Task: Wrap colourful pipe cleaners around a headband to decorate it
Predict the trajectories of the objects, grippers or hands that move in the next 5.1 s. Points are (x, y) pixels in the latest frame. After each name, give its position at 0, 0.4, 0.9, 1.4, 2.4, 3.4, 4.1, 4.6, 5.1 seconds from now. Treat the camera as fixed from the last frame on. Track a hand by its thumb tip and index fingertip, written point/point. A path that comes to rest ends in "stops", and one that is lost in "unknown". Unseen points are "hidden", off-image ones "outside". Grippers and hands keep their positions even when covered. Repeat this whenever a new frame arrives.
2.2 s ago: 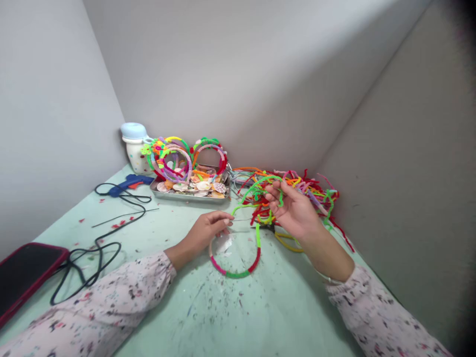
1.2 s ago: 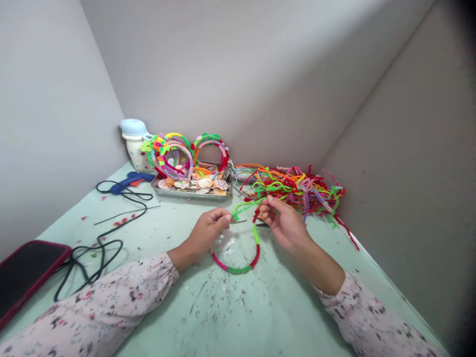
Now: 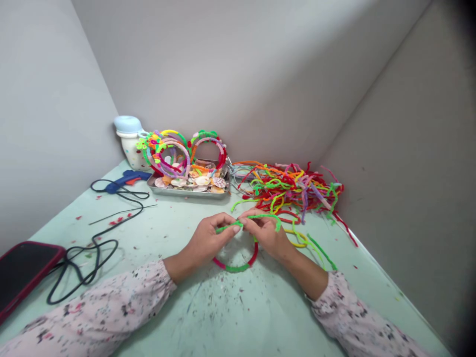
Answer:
green pipe cleaner: (251, 218) (252, 226) (265, 219) (255, 223) (256, 229) (251, 217) (252, 223) (268, 204) (269, 200)
left hand: (239, 227)/(239, 230) (234, 226)/(233, 226) (239, 222)/(234, 219) (234, 229)/(235, 233) (235, 226)/(234, 223) (236, 217)/(237, 219) (239, 239)/(234, 240) (236, 216)/(232, 219) (236, 218)/(236, 219)
right hand: (241, 220)/(239, 222) (239, 226)/(237, 226) (249, 219)/(246, 221) (241, 224)/(241, 226) (241, 226)/(241, 227) (248, 220)/(242, 215) (248, 219)/(245, 210) (265, 203)/(257, 202) (280, 188)/(270, 194)

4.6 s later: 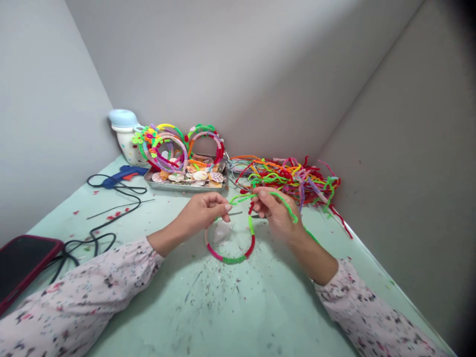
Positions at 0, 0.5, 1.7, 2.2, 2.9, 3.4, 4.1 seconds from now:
green pipe cleaner: (264, 193) (269, 187) (274, 173) (293, 180) (289, 187) (282, 184) (291, 164)
left hand: (232, 206)/(229, 210) (233, 207)/(233, 209) (225, 198)/(225, 199) (227, 203)/(229, 198) (225, 202)/(224, 200) (224, 202)/(221, 207) (222, 198)/(220, 207)
right hand: (261, 192)/(254, 192) (276, 178)/(267, 184) (308, 162)/(304, 165) (324, 160)/(331, 181) (319, 180)/(333, 196) (317, 180)/(321, 189) (325, 159)/(336, 175)

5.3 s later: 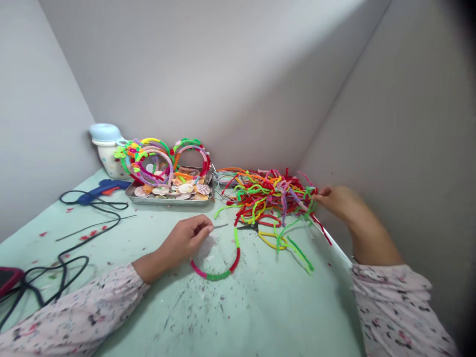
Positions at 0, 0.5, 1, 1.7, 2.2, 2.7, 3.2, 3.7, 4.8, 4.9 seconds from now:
green pipe cleaner: (296, 221) (288, 237) stops
purple pipe cleaner: (283, 203) hidden hidden hidden hidden hidden hidden hidden (254, 201) (254, 199)
left hand: (212, 228)/(211, 233) (211, 228)/(210, 234) (212, 228)/(210, 235) (216, 221)/(215, 227) (260, 200)/(259, 201) (250, 198)/(251, 199) (264, 197)/(264, 198) (251, 193)/(252, 196) (236, 202)/(234, 207) (235, 202)/(233, 207)
right hand: (313, 197)/(319, 200) (280, 204)/(275, 206) (270, 202)/(271, 196) (280, 190)/(275, 190) (265, 204)/(261, 204) (276, 203)/(273, 194) (277, 201)/(273, 194) (277, 202)/(276, 192) (282, 196)/(275, 190) (279, 194)/(274, 189)

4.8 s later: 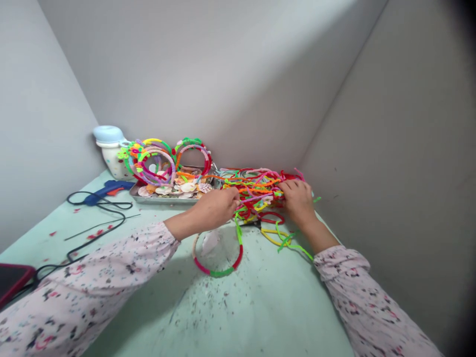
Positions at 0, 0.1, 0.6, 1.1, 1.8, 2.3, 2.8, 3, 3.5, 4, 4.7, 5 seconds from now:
purple pipe cleaner: (254, 199) (254, 198) (244, 195) (245, 195) (255, 196) (247, 198) hidden hidden hidden hidden hidden hidden
left hand: (238, 201)/(235, 206) (236, 200)/(234, 206) (228, 199)/(228, 204) (232, 198)/(232, 207) (237, 206)/(227, 212) (230, 209)/(219, 216) (277, 193)/(281, 192) (267, 195)/(268, 189) (264, 197)/(266, 196) (264, 197)/(267, 197) (265, 197)/(265, 197) (261, 195)/(261, 197)
right hand: (285, 194)/(278, 187) (282, 192)/(276, 186) (278, 185)/(274, 180) (270, 199)/(269, 179) (265, 196)/(268, 190) (263, 192)/(266, 188) (275, 198)/(271, 190) (278, 195)/(273, 195) (274, 197)/(272, 197) (275, 197)/(273, 196) (276, 197)/(275, 198) (278, 196)/(277, 199)

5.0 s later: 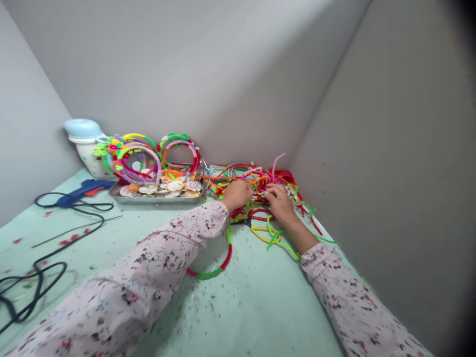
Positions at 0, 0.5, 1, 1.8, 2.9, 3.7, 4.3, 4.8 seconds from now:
right hand: (267, 193)/(265, 196) (269, 192)/(267, 193) (277, 189)/(270, 190) (258, 200)/(255, 194) (266, 192)/(262, 192) (265, 193)/(262, 193) (269, 192)/(266, 195) (268, 193)/(267, 196)

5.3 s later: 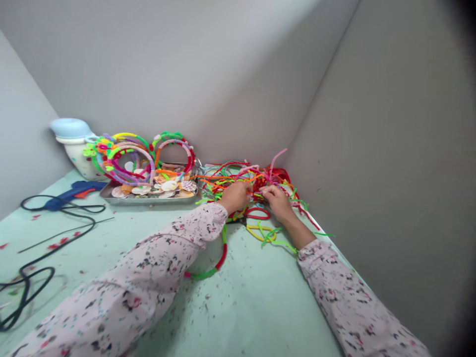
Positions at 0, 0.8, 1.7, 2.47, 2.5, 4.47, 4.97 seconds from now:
tangled bunch of colourful pipe cleaners: (256, 186) (253, 186) (255, 184) (252, 165) (252, 163) (297, 104) (265, 155)
purple pipe cleaner: hidden hidden hidden (191, 193) (190, 196) (291, 268) (291, 268)
left hand: (251, 198)/(252, 193) (249, 199)/(251, 193) (250, 203)/(245, 205) (203, 181)/(197, 194) (202, 184)/(196, 196) (248, 191)/(245, 193) (239, 202)/(240, 204)
right hand: (264, 192)/(262, 194) (262, 191)/(260, 192) (254, 200)/(254, 197) (262, 168)/(260, 162) (262, 165)/(260, 158) (314, 109)/(312, 101) (273, 148)/(271, 140)

